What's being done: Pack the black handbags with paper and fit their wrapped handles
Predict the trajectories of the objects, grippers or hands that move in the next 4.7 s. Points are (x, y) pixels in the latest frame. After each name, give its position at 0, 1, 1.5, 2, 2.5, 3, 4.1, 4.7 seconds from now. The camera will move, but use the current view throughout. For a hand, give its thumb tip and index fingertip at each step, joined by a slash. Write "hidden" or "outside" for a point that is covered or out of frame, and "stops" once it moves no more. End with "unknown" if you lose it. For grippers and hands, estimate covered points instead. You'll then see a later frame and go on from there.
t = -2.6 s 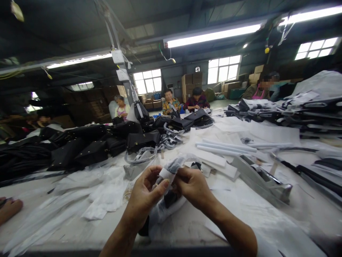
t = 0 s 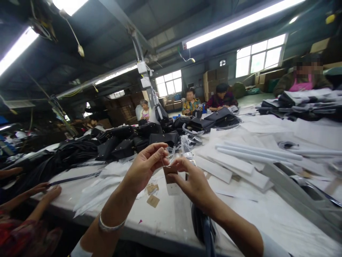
brown hang tag with string: (170, 175) (174, 195) (200, 220) (220, 187) (210, 187) (213, 194) (201, 193) (198, 193)
left hand: (164, 150)/(167, 147) (166, 153)/(168, 148) (174, 165)/(172, 157) (191, 185)/(192, 183) (198, 182)/(200, 187) (173, 191)/(178, 193) (202, 202)/(202, 183) (198, 198)/(203, 182)
right hand: (170, 176)/(171, 167) (184, 210)/(188, 195) (197, 204)/(189, 198) (212, 182)/(215, 193) (201, 182)/(199, 187) (218, 200)/(217, 197) (203, 196)/(196, 179) (205, 197)/(198, 169)

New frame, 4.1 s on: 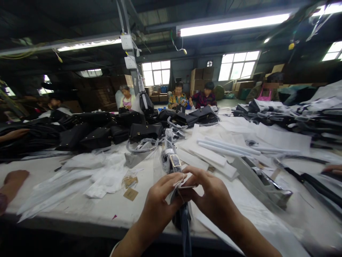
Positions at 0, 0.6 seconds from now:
right hand: (186, 188)/(181, 172) (190, 190)/(185, 162)

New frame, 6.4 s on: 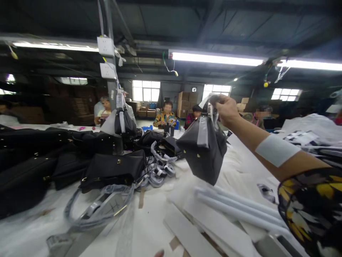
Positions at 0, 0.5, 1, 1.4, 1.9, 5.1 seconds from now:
black handbag with gold clasp and wrapped handle: (204, 148) hidden outside outside outside outside

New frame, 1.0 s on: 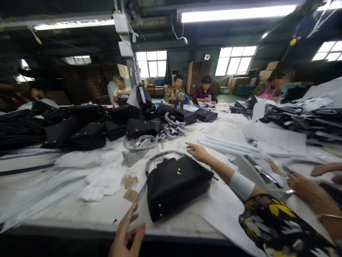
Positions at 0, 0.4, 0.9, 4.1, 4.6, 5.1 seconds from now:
black handbag with gold clasp and wrapped handle: (176, 186) (176, 184) (170, 195) stops
white protective paper sheet: hidden hidden hidden (191, 131) (173, 177) (174, 182)
left hand: (140, 222)/(135, 206) (151, 190)/(143, 178) (171, 217)/(178, 192) unknown
right hand: (185, 151)/(183, 144) (206, 167)/(195, 165) (191, 216)/(180, 186) (194, 117)/(193, 111) (184, 199)/(166, 185) (178, 200)/(158, 197)

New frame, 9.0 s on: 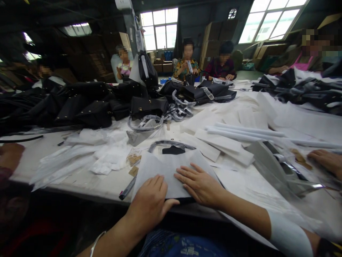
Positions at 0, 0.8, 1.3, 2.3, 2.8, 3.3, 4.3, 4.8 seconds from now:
left hand: (173, 202)/(166, 187) (163, 199)/(179, 187) (168, 197)/(177, 183) (169, 199)/(178, 184) (175, 196)/(176, 183) (170, 186)/(174, 176) (169, 172)/(167, 158) (169, 164)/(164, 156)
right hand: (184, 187)/(174, 176) (188, 206)/(176, 179) (184, 182)/(175, 177) (188, 185)/(175, 180) (185, 185)/(175, 175) (188, 183)/(176, 171) (186, 171)/(181, 157) (183, 164)/(186, 160)

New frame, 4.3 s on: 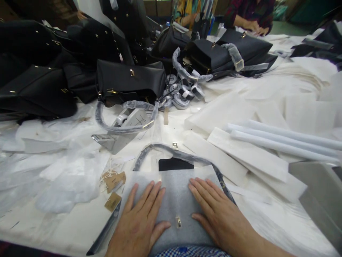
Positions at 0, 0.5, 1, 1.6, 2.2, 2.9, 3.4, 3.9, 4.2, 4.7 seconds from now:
black handbag with gold clasp and wrapped handle: (176, 213) (177, 214) (177, 213) (177, 213) (179, 217) (178, 218) (178, 205) (176, 231) (173, 231) (176, 229)
white protective paper sheet: (175, 208) (177, 214) (177, 213) (177, 214) (179, 220) (175, 228) stops
left hand: (168, 220)/(165, 190) (168, 211)/(159, 190) (165, 203)/(159, 187) (166, 193)/(162, 183) outside/(180, 206) unknown
right hand: (196, 211)/(188, 186) (193, 208)/(196, 195) (193, 197)/(195, 193) (188, 194)/(196, 191) (187, 192)/(195, 188) (191, 196)/(186, 177) (175, 157)/(179, 149) (172, 190)/(172, 180) (184, 226)/(170, 223) (182, 233)/(171, 226)

